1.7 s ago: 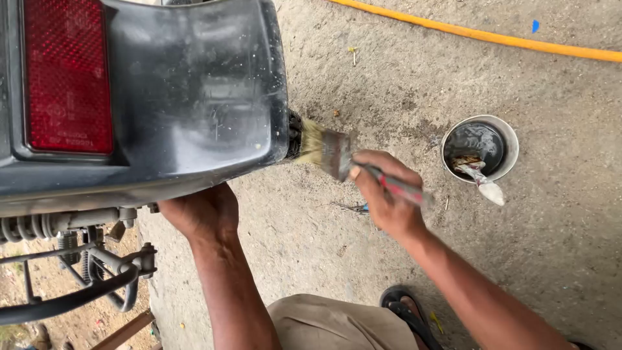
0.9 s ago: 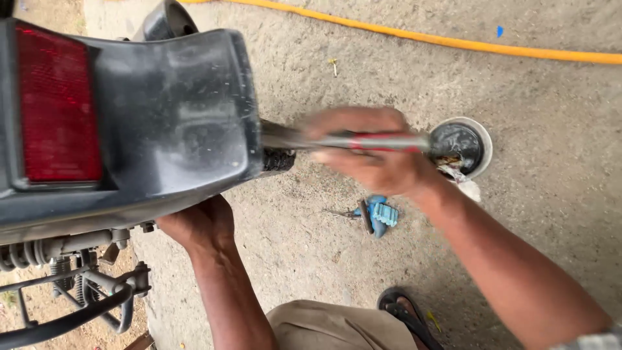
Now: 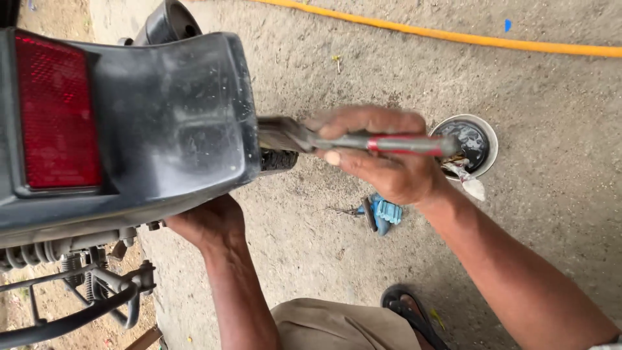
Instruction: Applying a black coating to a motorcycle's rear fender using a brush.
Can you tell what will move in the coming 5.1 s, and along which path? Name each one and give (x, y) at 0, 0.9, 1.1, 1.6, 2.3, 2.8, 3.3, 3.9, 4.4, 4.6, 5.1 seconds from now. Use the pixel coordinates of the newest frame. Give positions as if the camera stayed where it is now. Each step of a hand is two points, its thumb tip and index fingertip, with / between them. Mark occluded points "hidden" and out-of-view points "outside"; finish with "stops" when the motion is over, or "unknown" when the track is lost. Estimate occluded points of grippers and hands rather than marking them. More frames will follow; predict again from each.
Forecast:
paintbrush with red and grey handle: (340, 141) (308, 206) (335, 186) (341, 181) (333, 156) (329, 128) (332, 150) (477, 106) (462, 142) (472, 139) (378, 131)
motorcycle rear wheel with black tyre: (277, 156) (272, 143) (276, 139) (272, 139) (270, 149) (271, 153) (270, 155) (280, 147) (288, 153) (289, 158) hidden
left hand: (157, 186)/(165, 150) (154, 181)/(160, 145) (156, 178)/(164, 143) (134, 179)/(148, 146) (156, 179)/(159, 141) (154, 179)/(161, 143) (158, 176)/(162, 142) (133, 188)/(144, 142) (170, 180)/(183, 150) (156, 183)/(177, 149) (181, 181)/(195, 154)
right hand: (330, 156)/(324, 143) (307, 219)/(300, 214) (351, 203)/(344, 196) (349, 216)/(344, 204) (334, 169)/(331, 156) (321, 142)/(315, 130) (333, 162)/(327, 146) (481, 111)/(485, 105) (462, 156)/(463, 141) (469, 153)/(470, 140) (401, 133)/(385, 128)

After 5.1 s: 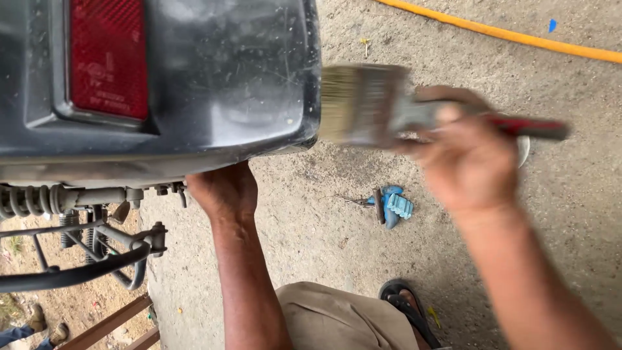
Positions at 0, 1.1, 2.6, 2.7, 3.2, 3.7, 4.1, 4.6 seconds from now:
paintbrush with red and grey handle: (423, 114) (346, 175) (367, 104) (374, 105) (375, 115) (376, 149) (339, 195) (332, 201)
motorcycle rear wheel with black tyre: hidden (304, 114) (296, 128) (299, 130) (297, 136) (297, 114) stops
left hand: (193, 147)/(208, 121) (187, 141)/(196, 115) (161, 136)/(170, 104) (142, 142)/(162, 93) (176, 143)/(184, 112) (162, 146)/(178, 108) (173, 144)/(180, 112) (168, 142)/(180, 112)
right hand: (449, 118)/(431, 110) (339, 188)/(335, 173) (356, 117)/(348, 108) (368, 119)/(361, 103) (368, 127)/(364, 114) (369, 163)/(365, 145) (333, 201)/(327, 189) (343, 209)/(338, 201)

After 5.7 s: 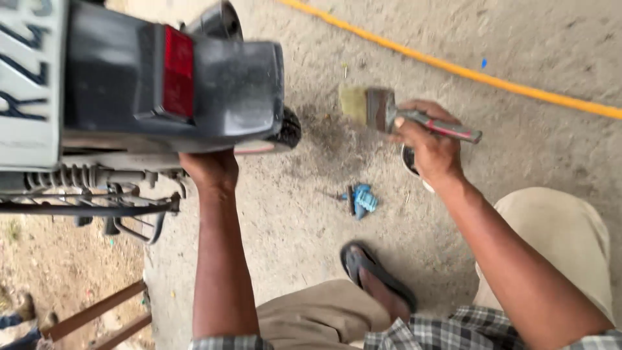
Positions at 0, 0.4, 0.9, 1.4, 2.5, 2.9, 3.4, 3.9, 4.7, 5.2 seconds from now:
paintbrush with red and grey handle: (400, 117) (336, 147) (365, 147) (349, 109) (446, 180) (462, 160) (304, 158) (295, 191) (316, 190) (314, 186)
motorcycle rear wheel with black tyre: (287, 130) (288, 148) (257, 161) (273, 133) (272, 155) (269, 154) (258, 144) (260, 163) stops
left hand: (176, 129)/(192, 106) (197, 134)/(206, 124) (193, 142)/(202, 132) (186, 197)/(196, 183) (162, 217)/(175, 201) (143, 229)/(157, 211) (148, 225)/(162, 207) (148, 223)/(163, 205) (136, 214)/(153, 195) (131, 211)/(150, 191)
right hand: (401, 122)/(403, 107) (331, 153)/(328, 148) (362, 160)/(357, 147) (346, 117)/(342, 112) (444, 189)/(438, 171) (483, 169)/(470, 157) (304, 167)/(301, 159) (294, 205)/(287, 185) (314, 207)/(308, 195) (311, 189)/(305, 179)

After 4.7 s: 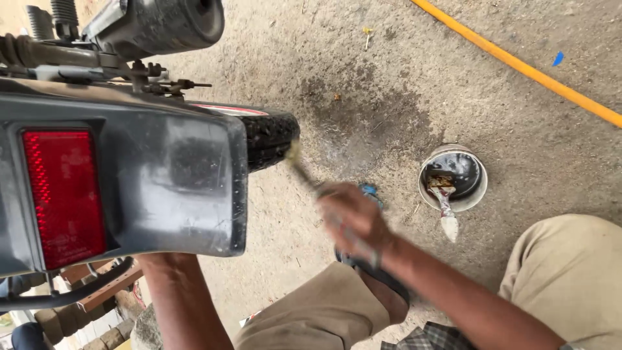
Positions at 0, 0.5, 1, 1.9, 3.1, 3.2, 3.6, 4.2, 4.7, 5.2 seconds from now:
paintbrush with red and grey handle: (326, 197) (325, 195) (323, 189) (348, 136) (322, 161) (327, 157) (301, 228) (311, 216) (325, 194) (331, 184)
left hand: (137, 194)/(154, 171) (132, 192)/(151, 167) (133, 192)/(153, 166) (122, 184)/(144, 156) (124, 200)/(147, 167) (120, 199)/(143, 165) (116, 202)/(141, 165) (96, 203)/(128, 164) (94, 203)/(127, 162) (88, 203)/(122, 160)
right hand: (322, 214)/(317, 202) (321, 197)/(316, 187) (322, 196)/(314, 183) (346, 145)/(336, 139) (315, 178)/(308, 160) (329, 170)/(323, 158) (298, 237)/(287, 227) (314, 231)/(311, 226) (329, 207)/(326, 198) (332, 198)/(328, 190)

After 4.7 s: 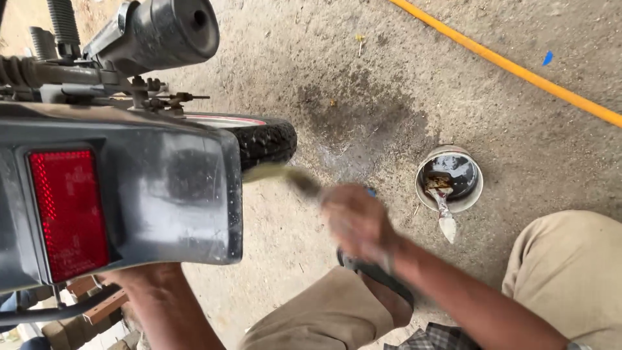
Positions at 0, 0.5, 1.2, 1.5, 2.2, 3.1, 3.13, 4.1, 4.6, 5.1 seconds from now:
paintbrush with red and grey handle: (326, 199) (332, 190) (313, 180) (332, 157) (454, 134) (517, 176) (511, 172) (339, 164) (341, 181) (333, 211)
motorcycle rear wheel with black tyre: (265, 142) (264, 143) (261, 143) (265, 151) (253, 153) (262, 156) (263, 156) (272, 166) (271, 162) (279, 151)
left hand: (103, 212)/(134, 172) (97, 212)/(129, 170) (96, 217)/(129, 171) (81, 219)/(118, 171) (103, 201)/(154, 137) (109, 221)/(145, 168) (109, 219)/(143, 165) (100, 208)/(141, 161) (84, 228)/(125, 166) (94, 218)/(125, 185)
right hand: (330, 212)/(327, 203) (333, 203)/(329, 195) (318, 184)/(306, 170) (334, 166)/(326, 158) (453, 145)/(453, 132) (511, 183)/(509, 173) (505, 179)/(501, 168) (338, 168)/(334, 161) (341, 187)/(340, 184) (325, 223)/(321, 215)

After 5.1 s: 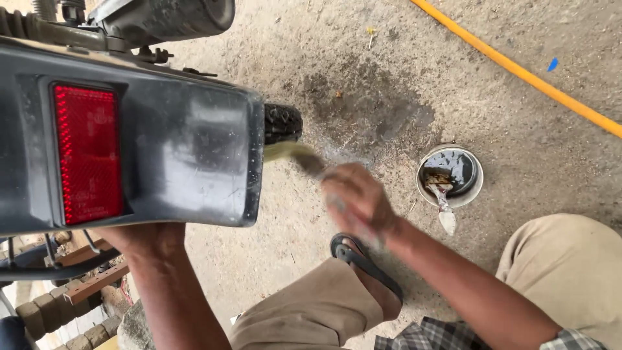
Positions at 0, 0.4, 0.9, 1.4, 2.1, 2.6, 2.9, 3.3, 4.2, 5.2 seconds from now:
paintbrush with red and grey handle: (330, 190) (299, 228) (267, 245) (282, 239) (332, 176) (343, 160) (317, 154) (324, 124) (328, 128) (448, 181)
motorcycle rear wheel with black tyre: (281, 124) (278, 125) (271, 129) (273, 127) (273, 127) (273, 130) (267, 133) (266, 142) (266, 142) (281, 137)
left hand: (92, 176)/(124, 147) (62, 184)/(80, 138) (79, 184)/(125, 128) (76, 178)/(121, 137) (93, 172)/(134, 128) (107, 182)/(138, 133) (99, 180)/(142, 132) (80, 181)/(123, 134) (94, 185)/(139, 138) (97, 201)/(140, 141)
right hand: (322, 201)/(319, 193) (289, 247)/(287, 232) (263, 258)/(267, 251) (279, 257)/(279, 246) (324, 193)/(323, 180) (341, 169)/(341, 160) (317, 161)/(310, 155) (307, 141)/(298, 127) (317, 140)/(310, 128) (457, 178)/(445, 166)

